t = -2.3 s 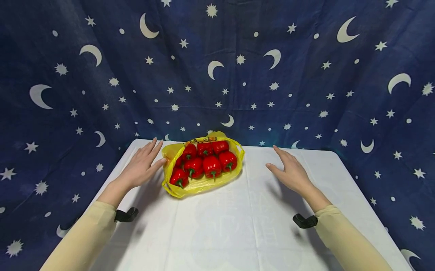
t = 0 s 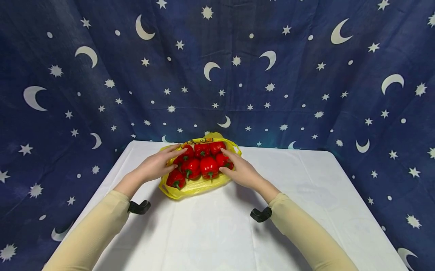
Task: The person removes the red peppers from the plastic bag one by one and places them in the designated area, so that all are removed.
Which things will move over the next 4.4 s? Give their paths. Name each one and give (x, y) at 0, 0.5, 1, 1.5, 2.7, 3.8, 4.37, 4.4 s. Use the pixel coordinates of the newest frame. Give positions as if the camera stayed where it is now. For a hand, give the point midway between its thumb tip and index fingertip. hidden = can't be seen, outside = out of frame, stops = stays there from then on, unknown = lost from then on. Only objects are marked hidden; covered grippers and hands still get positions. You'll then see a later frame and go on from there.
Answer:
red bell pepper: (209, 168) (209, 168) (209, 168) (209, 168) (206, 167) (208, 165) (220, 159) (221, 159)
right hand: (222, 159) (216, 158) (216, 159) (211, 162) (207, 169) (208, 165) (217, 159) (219, 158)

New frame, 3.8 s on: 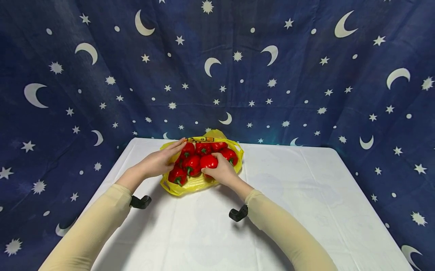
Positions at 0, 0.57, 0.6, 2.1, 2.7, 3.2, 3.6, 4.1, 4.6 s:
red bell pepper: (209, 163) (220, 156) (222, 156) (267, 143) (264, 147) (262, 148) (260, 149) stops
right hand: (209, 162) (218, 156) (220, 155) (268, 140) (265, 144) (263, 145) (261, 145) stops

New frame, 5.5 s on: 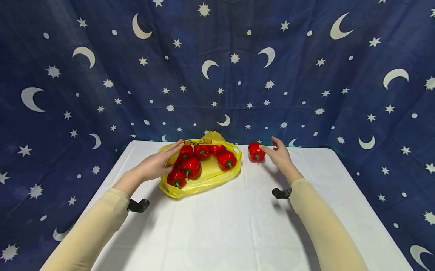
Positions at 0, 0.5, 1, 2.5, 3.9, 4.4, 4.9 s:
right hand: (269, 141) (255, 137) (236, 146) (196, 164) (195, 165) (197, 164) (192, 164)

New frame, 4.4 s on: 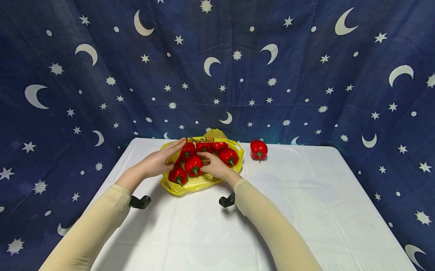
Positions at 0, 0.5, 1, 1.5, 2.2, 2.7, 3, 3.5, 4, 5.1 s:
red bell pepper: (194, 166) (194, 164) (194, 164) (193, 163) (195, 163) (200, 161) (204, 160) (213, 156) (232, 153) (287, 144)
right hand: (199, 162) (194, 161) (194, 162) (194, 162) (194, 162) (198, 161) (202, 160) (212, 156) (234, 151) (289, 140)

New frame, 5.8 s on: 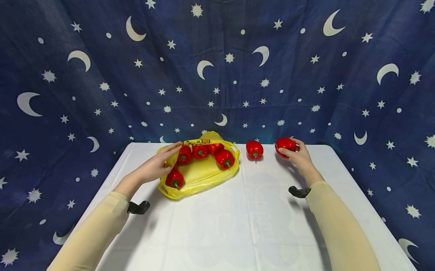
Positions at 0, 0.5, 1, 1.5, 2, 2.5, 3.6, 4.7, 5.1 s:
red bell pepper: (285, 147) (280, 148) (276, 148) stops
right hand: (288, 144) (283, 144) (278, 144) (277, 145) (276, 145) (276, 146) (289, 141) (269, 138) (256, 142)

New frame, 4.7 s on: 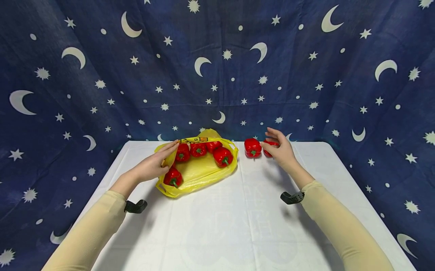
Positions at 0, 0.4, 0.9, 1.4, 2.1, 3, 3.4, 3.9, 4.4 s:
right hand: (267, 136) (254, 139) (232, 151) (211, 161) (183, 168) (174, 171) (171, 172) stops

